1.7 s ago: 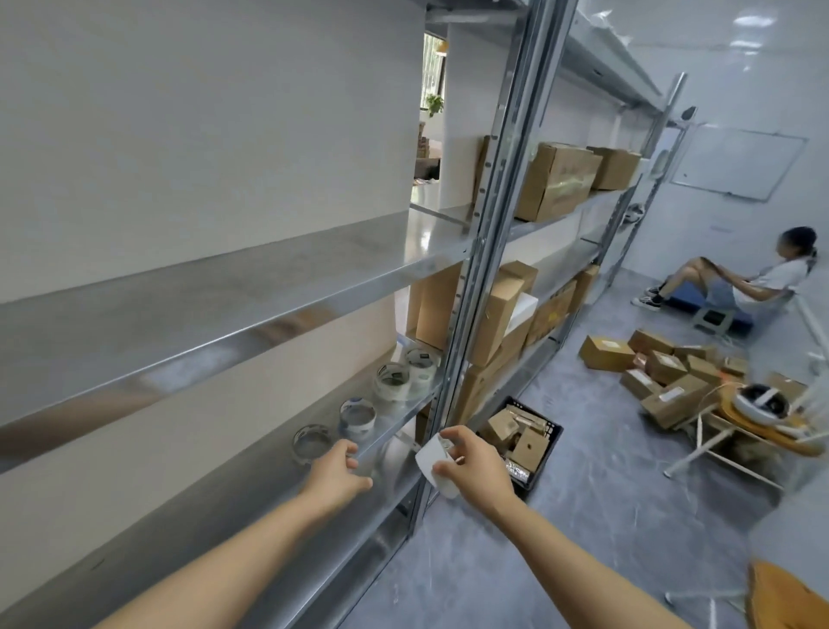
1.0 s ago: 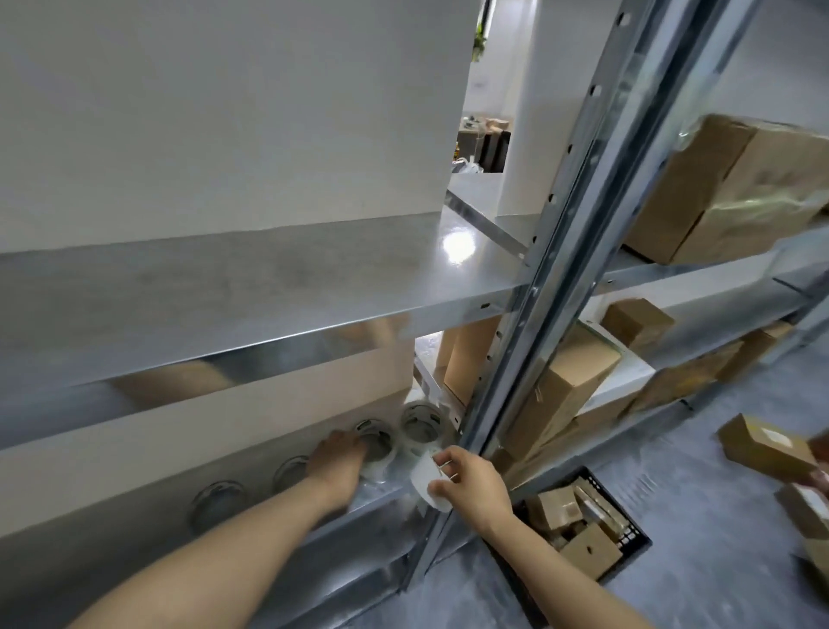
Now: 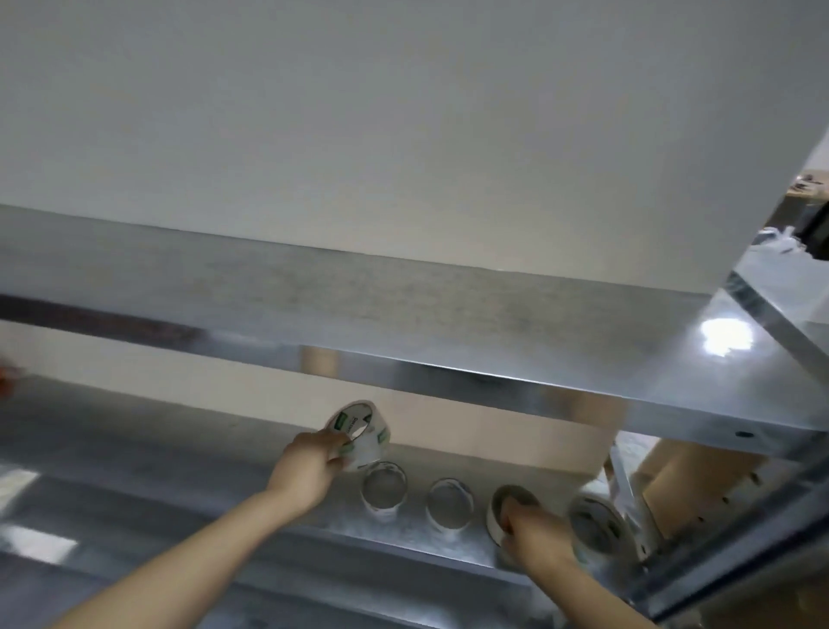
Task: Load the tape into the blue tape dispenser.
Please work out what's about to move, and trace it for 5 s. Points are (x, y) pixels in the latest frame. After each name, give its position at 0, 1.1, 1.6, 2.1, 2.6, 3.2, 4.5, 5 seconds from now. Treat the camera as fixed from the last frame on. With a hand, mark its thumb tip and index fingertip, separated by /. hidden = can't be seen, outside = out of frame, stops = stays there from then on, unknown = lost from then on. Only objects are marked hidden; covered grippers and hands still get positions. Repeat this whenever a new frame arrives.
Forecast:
clear tape roll with green print: (359, 433) outside outside outside outside outside outside outside
left hand: (341, 458)/(342, 444) outside outside outside outside outside outside outside
right hand: (509, 528)/(507, 516) outside outside outside outside outside outside outside

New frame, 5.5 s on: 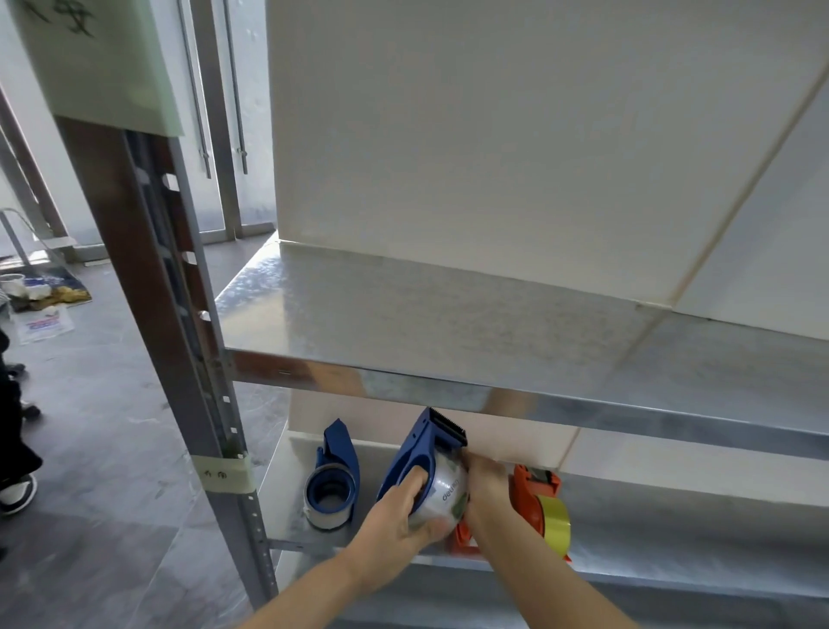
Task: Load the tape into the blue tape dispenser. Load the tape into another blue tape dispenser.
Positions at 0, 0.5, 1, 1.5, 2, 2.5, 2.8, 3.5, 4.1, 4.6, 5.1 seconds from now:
clear tape roll with green print: (442, 490) (456, 515) (427, 509) (409, 509) (408, 506) (420, 500) (415, 506) (408, 515) stops
blue tape dispenser: (422, 464) (435, 481) (432, 473) (418, 476) (409, 490) (419, 493) (417, 493) (407, 491) stops
blue tape dispenser: (334, 479) (334, 479) (334, 479) (334, 479) (334, 479) (334, 479) (334, 479) (334, 469) (335, 492) (335, 496) (339, 498)
whitish used tape roll: (330, 499) (330, 499) (330, 499) (330, 499) (330, 499) (330, 499) (330, 499) (331, 493) (365, 489) (378, 486) (560, 537)
left hand: (460, 518)/(436, 462) (463, 547)/(449, 491) (443, 526)/(443, 486) (418, 509)/(426, 497) (422, 488)/(421, 495) (432, 480)/(425, 491) (414, 483)/(412, 502) (303, 513)/(300, 509) (332, 487)/(340, 490) (343, 487)/(330, 449) (514, 556)/(501, 480)
right hand: (456, 457)/(447, 458) (460, 413)/(459, 431) (447, 411)/(449, 410) (443, 410)/(427, 431) (435, 492)/(412, 503) (441, 496)/(432, 506) (430, 489)/(432, 482) (312, 515)/(325, 497) (371, 481)/(363, 490) (381, 472)/(385, 454) (582, 538)/(583, 500)

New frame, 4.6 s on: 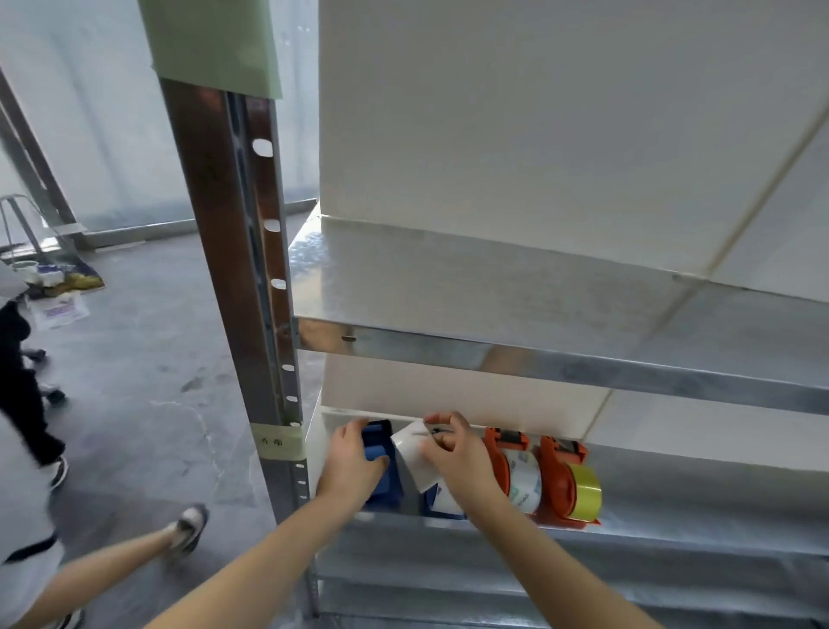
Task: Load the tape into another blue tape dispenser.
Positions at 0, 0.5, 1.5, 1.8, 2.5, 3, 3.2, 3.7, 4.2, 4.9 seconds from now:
whitish used tape roll: (418, 454) (600, 499) outside outside outside outside outside outside outside outside
left hand: (385, 456)/(369, 420) (556, 515)/(538, 446) outside outside outside outside outside outside outside outside
right hand: (424, 439)/(426, 422) (623, 497)/(622, 462) outside outside outside outside outside outside outside outside

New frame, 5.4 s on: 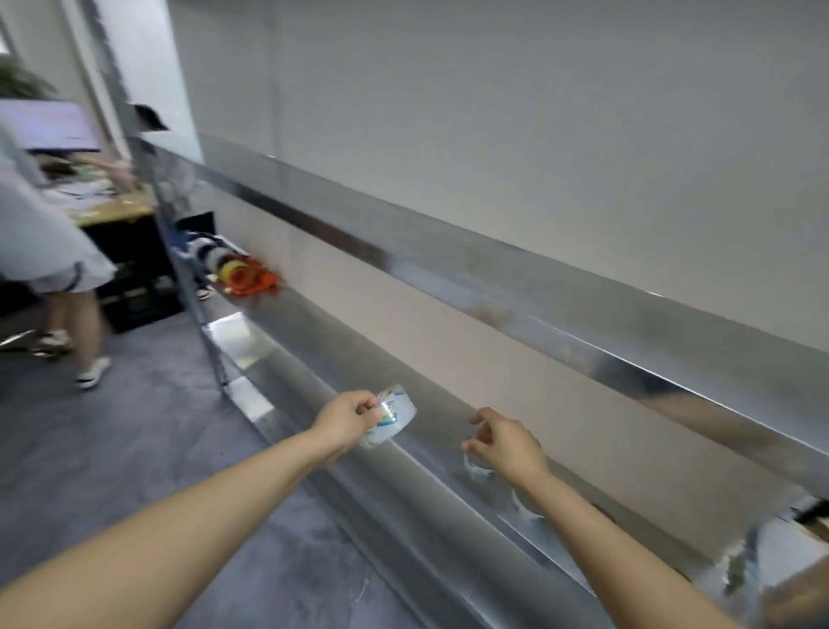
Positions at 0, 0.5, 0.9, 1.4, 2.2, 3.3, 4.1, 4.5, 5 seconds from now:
clear tape roll with green print: (387, 415) (225, 384) (126, 318) (131, 265) (135, 228) (169, 234) (190, 253) (195, 235) (188, 220)
blue tape dispenser: (184, 241) (184, 241) (184, 241) (184, 241) (184, 241) (184, 241) (191, 227) (171, 196) (174, 196)
left hand: (382, 414)/(380, 422) (207, 376)/(206, 384) (108, 311)/(105, 316) (118, 258)/(118, 261) (117, 219)/(113, 222) (166, 203)/(163, 204) (187, 229)/(189, 235) (171, 200)/(178, 202) (157, 199)/(170, 198)
right hand: (464, 443)/(469, 424) (310, 371)/(318, 350) (204, 308)/(217, 292) (178, 262)/(186, 254) (130, 226)/(133, 211) (150, 216)/(176, 216) (193, 225)/(195, 229) (192, 207)/(195, 214) (191, 203)/(190, 205)

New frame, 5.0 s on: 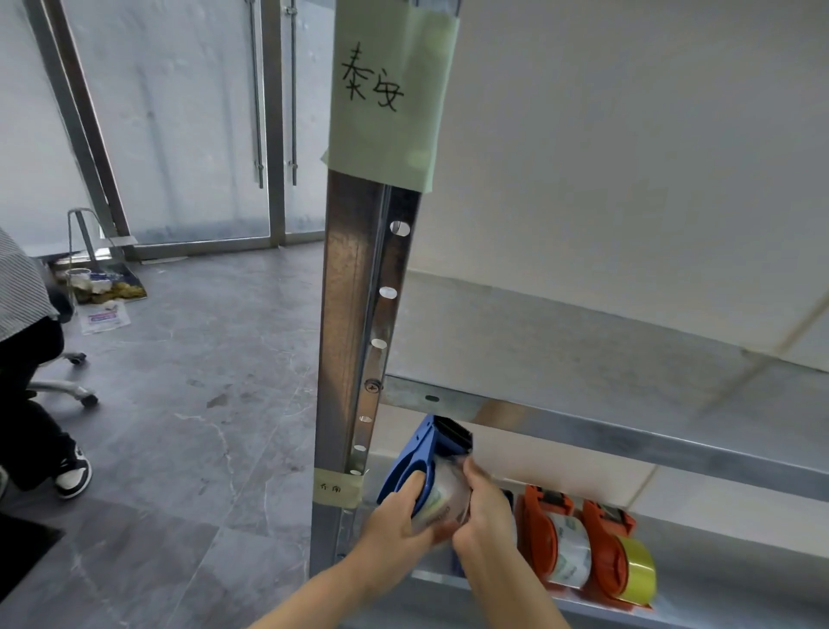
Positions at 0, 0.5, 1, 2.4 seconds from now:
clear tape roll with green print: (442, 495) (462, 521) (454, 529) (432, 524)
blue tape dispenser: (425, 467) (452, 480) (455, 485) (434, 508)
left hand: (463, 521)/(448, 486) (488, 553)/(469, 506) (483, 531)/(473, 495) (439, 495)/(440, 500)
right hand: (459, 459)/(447, 463) (513, 439)/(511, 443) (484, 412)/(483, 412) (452, 479)/(433, 504)

